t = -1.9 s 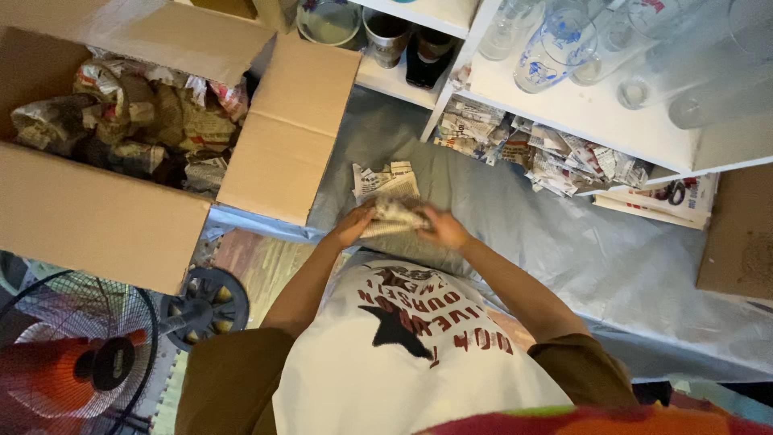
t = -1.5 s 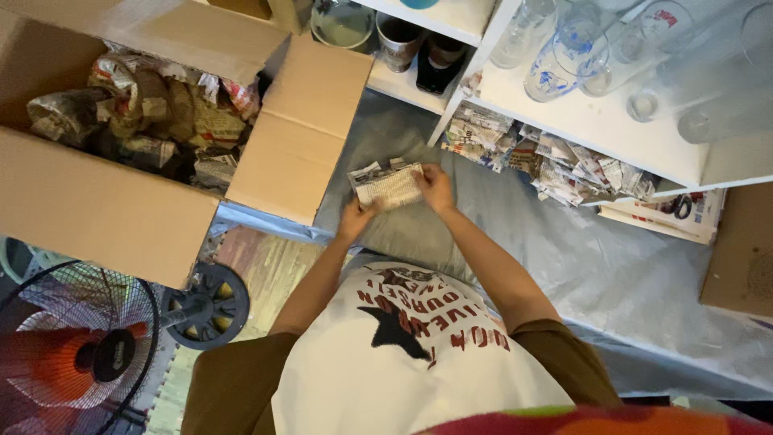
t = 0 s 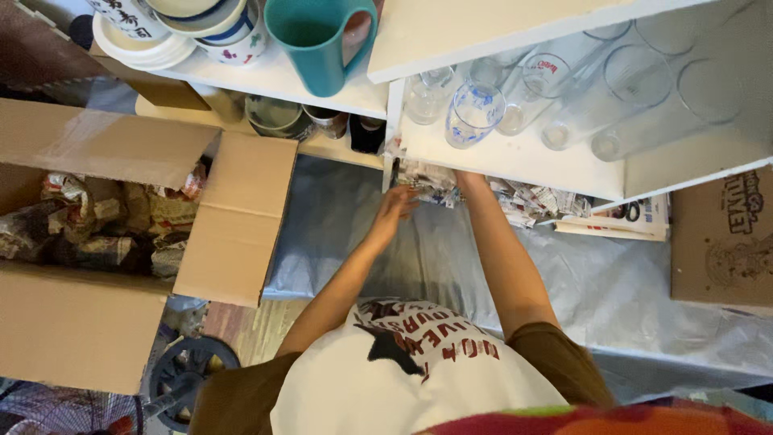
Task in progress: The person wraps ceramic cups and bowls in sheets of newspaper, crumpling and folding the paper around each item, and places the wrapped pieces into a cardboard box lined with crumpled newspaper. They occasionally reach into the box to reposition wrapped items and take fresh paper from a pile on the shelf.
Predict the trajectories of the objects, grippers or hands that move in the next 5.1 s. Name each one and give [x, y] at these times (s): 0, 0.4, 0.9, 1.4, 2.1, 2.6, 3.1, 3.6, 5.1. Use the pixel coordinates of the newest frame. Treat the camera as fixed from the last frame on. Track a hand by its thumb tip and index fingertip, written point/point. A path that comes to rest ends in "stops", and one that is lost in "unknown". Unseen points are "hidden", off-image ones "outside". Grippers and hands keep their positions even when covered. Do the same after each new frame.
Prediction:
newspaper wrapper with orange and red print: [193, 181] [193, 181] [193, 181] [193, 181] [193, 181] [216, 182] [212, 196] [162, 239] [394, 217]
left hand: [403, 189]/[411, 182] [404, 206]/[407, 197] [383, 212]/[390, 206] [349, 254]/[353, 245] [212, 177]/[168, 147] [227, 158]/[202, 122] [222, 163]/[197, 144] [231, 244]/[208, 224] [386, 229]/[417, 225]
right hand: [434, 132]/[448, 114] [399, 123]/[408, 100] [417, 136]/[423, 121] [408, 209]/[409, 197] [235, 139]/[189, 85] [233, 149]/[199, 111] [236, 147]/[209, 134] [274, 154]/[240, 145] [435, 240]/[441, 236]

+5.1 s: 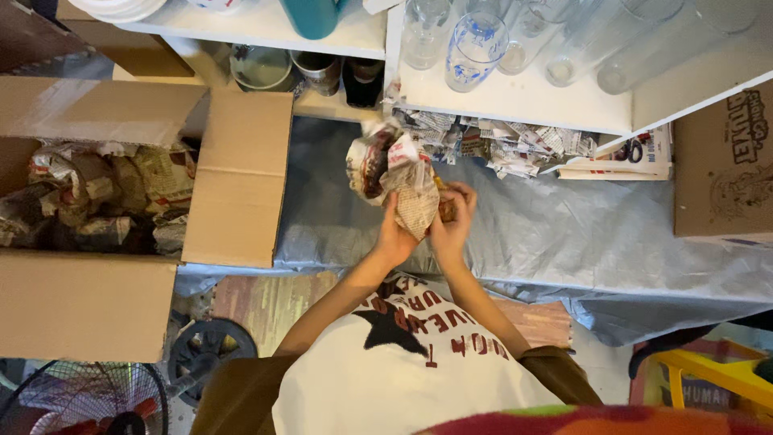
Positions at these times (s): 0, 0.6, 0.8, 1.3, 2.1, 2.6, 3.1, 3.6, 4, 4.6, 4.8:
newspaper wrapper with orange and red print: [396, 175] [423, 184] [434, 183] [435, 177] [397, 179] [355, 190] [358, 215] [364, 223] [363, 223] [356, 209] [364, 204]
small white saucer: hidden hidden hidden hidden hidden [427, 202] [338, 152] [273, 74] [267, 67] [260, 63] [260, 63]
left hand: [388, 193]/[419, 186] [392, 185]/[417, 180] [400, 187]/[424, 187] [389, 186]/[408, 186] [366, 186]/[376, 186] [327, 189]/[332, 190] [332, 205]/[335, 216] [348, 211]/[345, 227] [349, 212]/[346, 229] [327, 205]/[331, 197] [351, 208]/[339, 195]
right hand: [439, 198]/[445, 192] [513, 177]/[526, 175] [517, 147]/[530, 141] [451, 203]/[450, 189] [420, 218]/[422, 207] [443, 203]/[441, 204] [367, 154]/[364, 150] [301, 89]/[291, 94] [261, 78]/[264, 80] [377, 172]/[386, 147] [403, 218]/[409, 193]

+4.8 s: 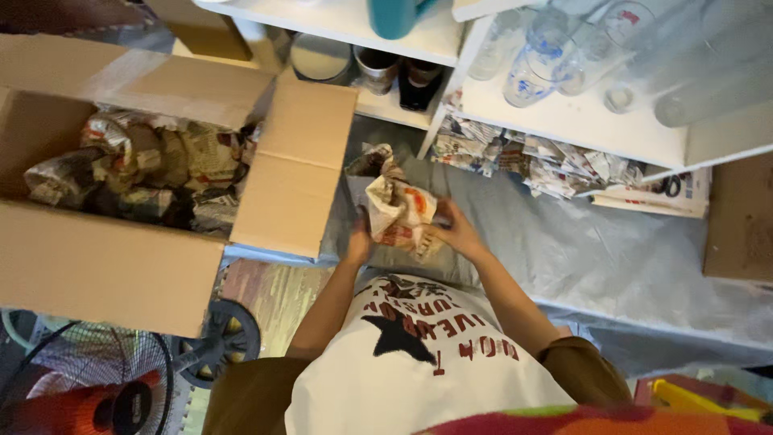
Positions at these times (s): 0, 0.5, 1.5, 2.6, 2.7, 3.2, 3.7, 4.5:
newspaper wrapper with orange and red print: [394, 205] [422, 205] [430, 209] [433, 226] [433, 212] [427, 221] [429, 222] [420, 215]
left hand: [375, 207]/[364, 193] [409, 208]/[399, 196] [388, 206]/[381, 197] [414, 241]/[424, 219] [410, 234]/[422, 211] [405, 237]/[415, 192] [392, 221]/[395, 190] [380, 224]/[365, 200]
right hand: [426, 223]/[435, 199] [441, 229]/[450, 217] [436, 230]/[456, 202] [449, 239]/[452, 233] [472, 221]/[477, 214] [449, 217]/[456, 195] [449, 189]/[450, 184] [445, 209]/[454, 196]

